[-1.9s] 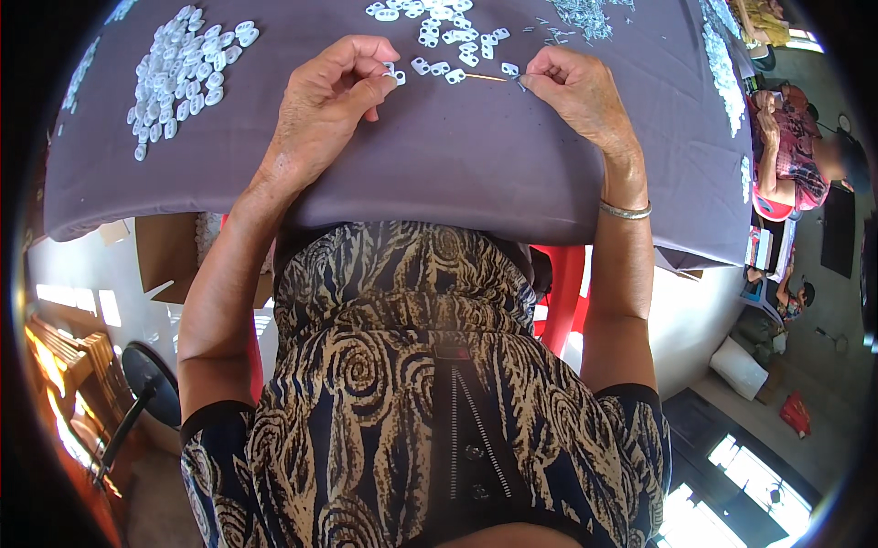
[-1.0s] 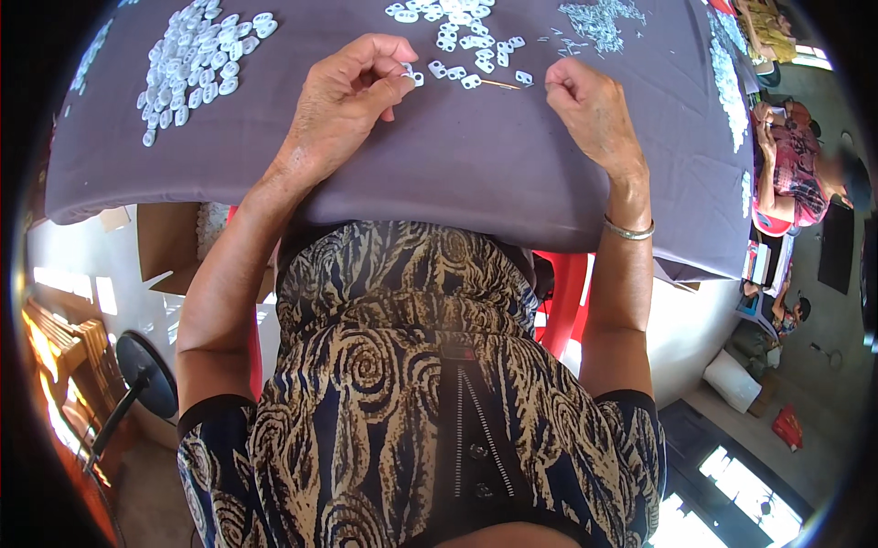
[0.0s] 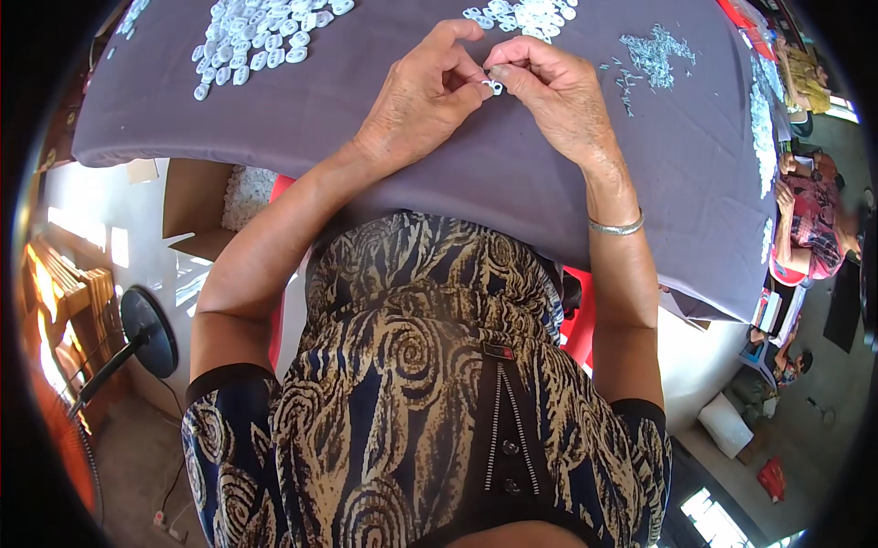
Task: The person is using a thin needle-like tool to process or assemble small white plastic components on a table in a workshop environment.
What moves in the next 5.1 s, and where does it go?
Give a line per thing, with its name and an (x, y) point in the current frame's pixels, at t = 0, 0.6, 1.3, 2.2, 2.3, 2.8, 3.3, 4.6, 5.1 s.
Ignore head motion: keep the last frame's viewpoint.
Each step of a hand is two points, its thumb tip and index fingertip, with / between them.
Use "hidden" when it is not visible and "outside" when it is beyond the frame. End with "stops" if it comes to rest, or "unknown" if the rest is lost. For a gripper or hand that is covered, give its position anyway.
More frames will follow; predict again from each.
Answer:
small white two-hole plastic insert: (494, 86) (492, 92) (493, 86) (494, 83) (494, 86) (485, 79) (485, 68) stops
tiny metal spring: (488, 75) hidden hidden hidden hidden hidden hidden hidden (481, 58)
left hand: (484, 89)/(482, 40) (486, 84)/(481, 34) (479, 85)/(479, 37) (482, 84)/(476, 43) (483, 86)/(480, 44) (477, 80)/(469, 43) (483, 66)/(466, 32) (467, 66)/(465, 27) (469, 69)/(467, 33)

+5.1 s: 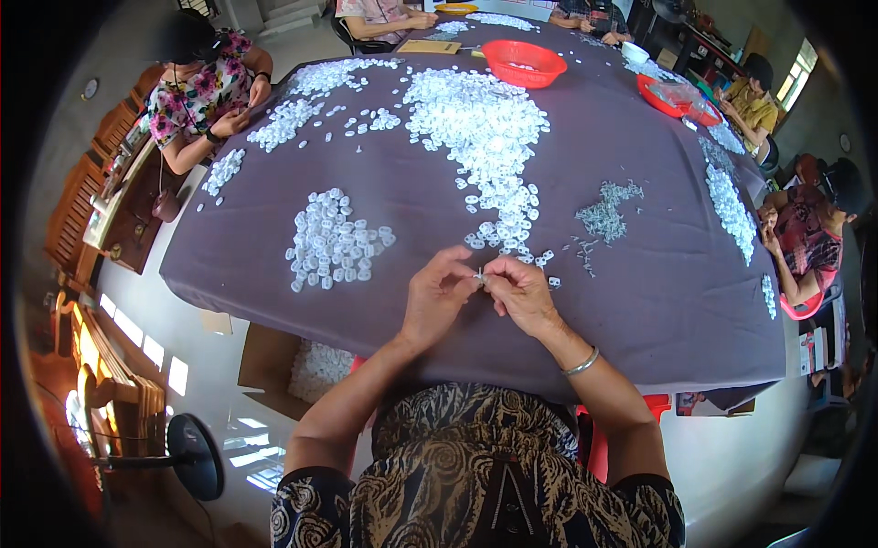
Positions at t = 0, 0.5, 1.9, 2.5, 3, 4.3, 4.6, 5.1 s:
small white two-hole plastic insert: (480, 278) (476, 280) (453, 260) (456, 261) (457, 262) (457, 262) (458, 263) (479, 277)
white oval plastic shell: hidden hidden (477, 281) (477, 281) (477, 281) hidden (503, 277) (482, 258)
tiny metal spring: (480, 270) (475, 271) (452, 253) (455, 253) (455, 254) (456, 254) (457, 255) (479, 269)
left hand: (474, 280)/(468, 254) (464, 278)/(460, 256) (448, 263)/(444, 241) (451, 263)/(446, 243) (451, 264)/(447, 241) (451, 264)/(445, 244) (453, 264)/(447, 246) (471, 277)/(467, 256)
right hand: (487, 275)/(484, 280) (487, 278)/(484, 280) (509, 267)/(511, 260) (502, 282)/(504, 275) (507, 267)/(507, 260) (485, 280)/(486, 276) (513, 277)/(504, 269) (487, 253)/(481, 250)

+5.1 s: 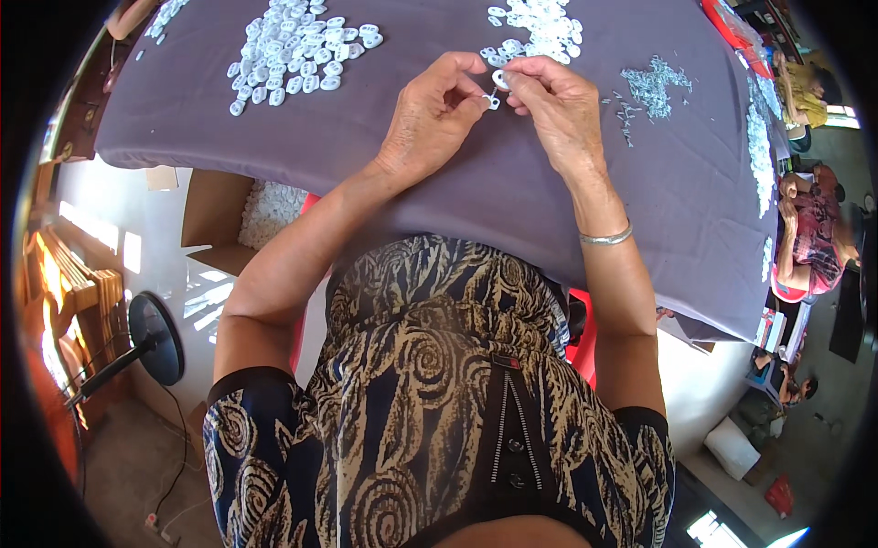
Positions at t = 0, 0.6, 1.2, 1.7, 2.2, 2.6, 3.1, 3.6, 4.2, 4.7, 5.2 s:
white oval plastic shell: (502, 79) (500, 85) (501, 85) (499, 86) (498, 85) (491, 94) (491, 95) (501, 101) (494, 104) (496, 114) (458, 90)
right hand: (511, 75)/(503, 70) (508, 80)/(503, 74) (509, 84)/(504, 73) (507, 84)/(502, 73) (507, 85)/(502, 72) (502, 89)/(494, 83) (495, 100)/(492, 88) (501, 115)/(500, 89) (492, 117)/(492, 90) (483, 123)/(508, 113) (477, 127)/(502, 121)

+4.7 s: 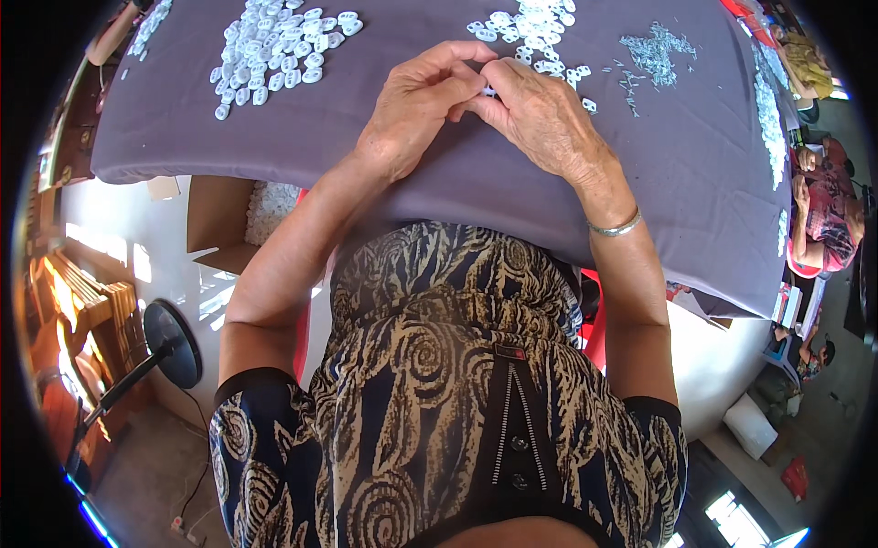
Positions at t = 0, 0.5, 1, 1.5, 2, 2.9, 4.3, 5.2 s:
white oval plastic shell: (488, 90) (446, 69) (406, 51) (360, 47) hidden hidden hidden hidden
bunch of white plastic pieces: hidden hidden (523, 29) (523, 29) (523, 29) (523, 29) (478, 54) (515, 57)
left hand: (484, 81)/(495, 59) (482, 85)/(499, 59) (397, 41)/(410, 37) (373, 32)/(373, 14) (328, 4)/outside (442, 28)/(452, 14) (431, 35)/(446, 30) (429, 31)/(454, 15)
right hand: (475, 101)/(501, 88) (470, 105)/(496, 97) (461, 125)/(484, 111) (519, 128)/(549, 151) (504, 138)/(543, 152) (567, 65)/(573, 65) (509, 62)/(509, 53) (573, 62)/(574, 59)

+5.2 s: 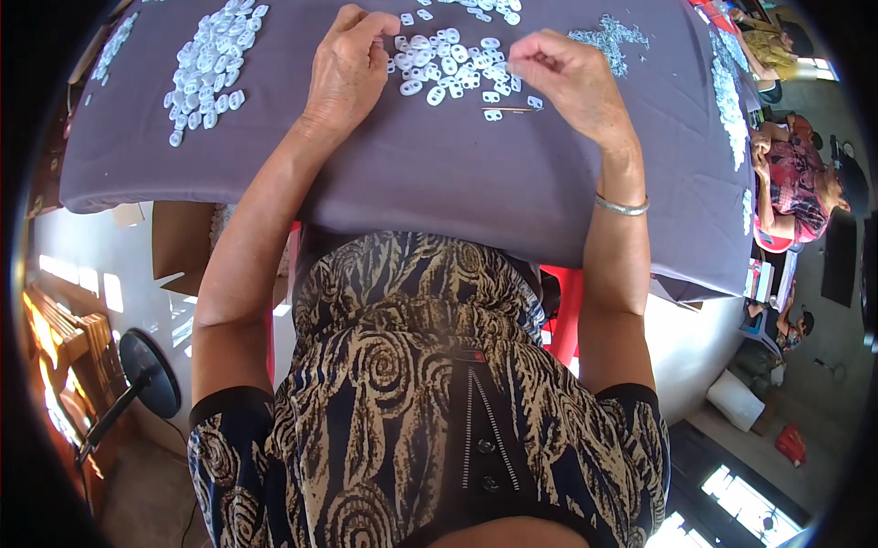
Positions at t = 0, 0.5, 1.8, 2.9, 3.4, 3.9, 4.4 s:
thin wooden pick: (508, 110) (492, 107) (502, 101) (606, 118) (598, 138) stops
small white two-hole plastic insert: (492, 115) (492, 115) (492, 115) (478, 102) (470, 97) (474, 107) (466, 101)
left hand: (374, 41)/(398, 23) (379, 33)/(394, 20) (389, 37)/(400, 26) (469, 108)/(472, 83) (467, 103)/(471, 78) (470, 109)/(479, 85) (459, 102)/(470, 77)
right hand: (518, 60)/(519, 58) (513, 100)/(518, 98) (499, 112)/(498, 103) (604, 120)/(606, 121) (485, 103)/(486, 102) (517, 106)/(516, 105) (520, 116)/(530, 111)

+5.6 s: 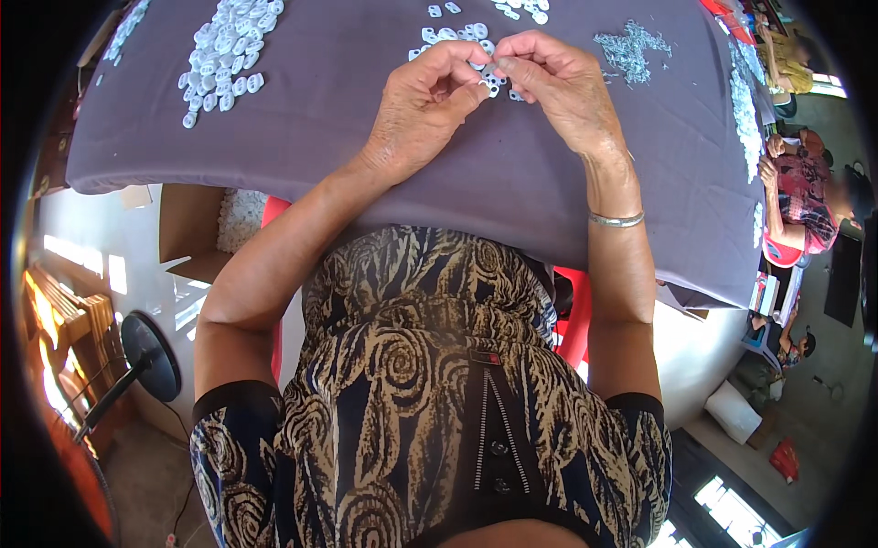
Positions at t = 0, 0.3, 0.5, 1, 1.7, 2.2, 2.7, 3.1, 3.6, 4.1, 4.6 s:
small white two-hole plastic insert: (490, 89) (486, 84) (487, 86) (486, 84) (483, 91) (464, 87) (465, 82) (466, 77) (467, 71) (472, 74) (473, 78)
tiny metal spring: (491, 64) (485, 73) (485, 75) (483, 75) (480, 85) hidden hidden hidden hidden hidden hidden
left hand: (484, 91)/(489, 65) (482, 84)/(483, 58) (481, 85)/(482, 59) (480, 87)/(480, 56) (479, 92)/(480, 59) (466, 86)/(466, 60) (441, 61)/(436, 36) (447, 64)/(442, 38) (459, 73)/(459, 47) (463, 75)/(466, 49) (465, 79)/(469, 57)
right hand: (503, 62)/(495, 57) (498, 62)/(487, 63) (494, 62)/(484, 63) (492, 64)/(482, 68) (485, 77)/(483, 81) (553, 49)/(544, 50) (519, 57)/(515, 45) (516, 74)/(518, 62) (511, 79)/(508, 66) (508, 86)/(494, 80) (508, 80)/(508, 64)

